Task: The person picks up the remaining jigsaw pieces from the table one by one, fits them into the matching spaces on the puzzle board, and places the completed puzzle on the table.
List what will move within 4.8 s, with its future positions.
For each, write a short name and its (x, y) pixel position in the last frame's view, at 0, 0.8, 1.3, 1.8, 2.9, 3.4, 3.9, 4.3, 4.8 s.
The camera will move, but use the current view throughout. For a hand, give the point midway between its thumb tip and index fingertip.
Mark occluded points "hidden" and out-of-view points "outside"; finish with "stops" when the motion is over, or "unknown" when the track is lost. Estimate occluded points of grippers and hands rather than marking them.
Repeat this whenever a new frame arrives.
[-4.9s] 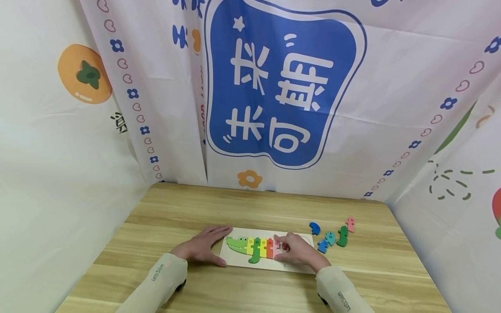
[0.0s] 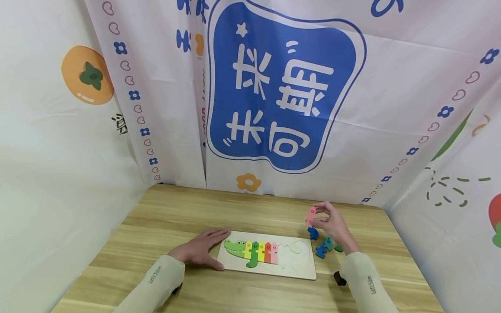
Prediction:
pink jigsaw piece: (311, 217) (305, 221) (289, 240) (282, 250) stops
right hand: (305, 213) (299, 218) (281, 237) (275, 246) (274, 250) (273, 252) (272, 252) (272, 253) (281, 251)

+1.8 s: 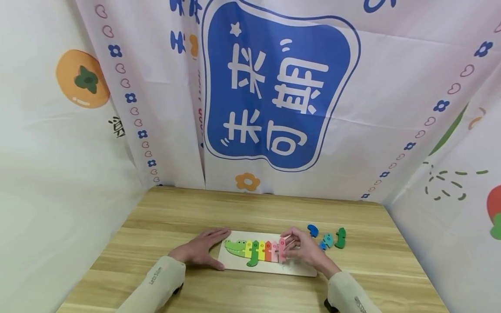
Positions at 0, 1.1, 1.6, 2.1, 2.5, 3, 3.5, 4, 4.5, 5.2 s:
right hand: (274, 245) (274, 248) (272, 251) (272, 251) (272, 252) (280, 249) (292, 253) (293, 254) (308, 237) (323, 238)

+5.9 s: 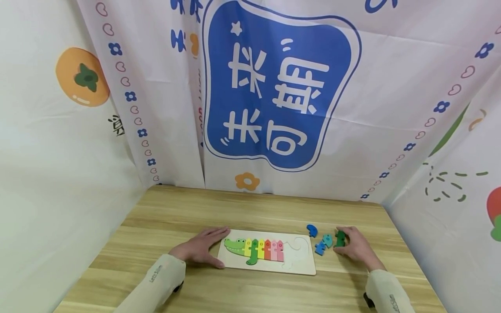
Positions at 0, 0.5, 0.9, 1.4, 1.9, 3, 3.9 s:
dark green jigsaw piece: (341, 238) (338, 239) (338, 238) (333, 232) (316, 218) (316, 216) (328, 212)
right hand: (328, 237) (328, 239) (328, 237) (324, 231) (327, 231) (312, 217) (322, 207)

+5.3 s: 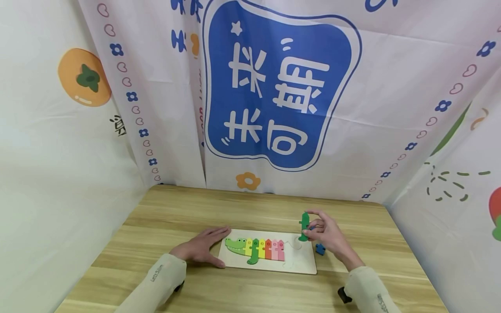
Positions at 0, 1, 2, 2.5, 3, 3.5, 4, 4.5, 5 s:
dark green jigsaw piece: (305, 226) (291, 248) (288, 252) stops
right hand: (298, 221) (283, 243) (280, 248) stops

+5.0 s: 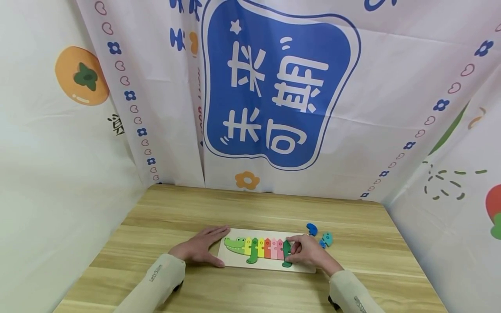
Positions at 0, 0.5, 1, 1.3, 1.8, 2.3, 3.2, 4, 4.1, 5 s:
blue notched jigsaw piece: (323, 244) (323, 244) (323, 244) (323, 244) (320, 245) (320, 246) (317, 235) (312, 227) (311, 226) (303, 239)
right hand: (279, 249) (307, 229) (323, 227) (322, 232) (309, 245) (309, 246) (310, 235) (304, 226) (304, 225) (294, 238)

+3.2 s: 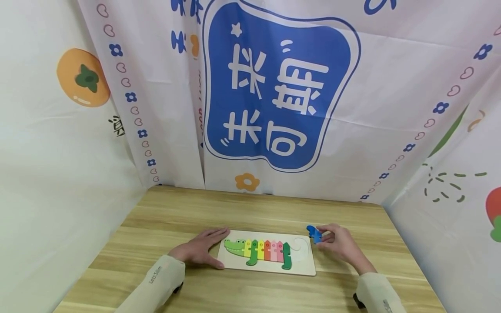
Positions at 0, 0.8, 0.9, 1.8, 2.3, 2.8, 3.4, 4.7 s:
blue notched jigsaw piece: (317, 237) (312, 229) (311, 228) (303, 241) (296, 252) stops
right hand: (310, 237) (304, 227) (304, 227) (294, 240) (288, 252) (286, 253) (286, 254) (290, 250)

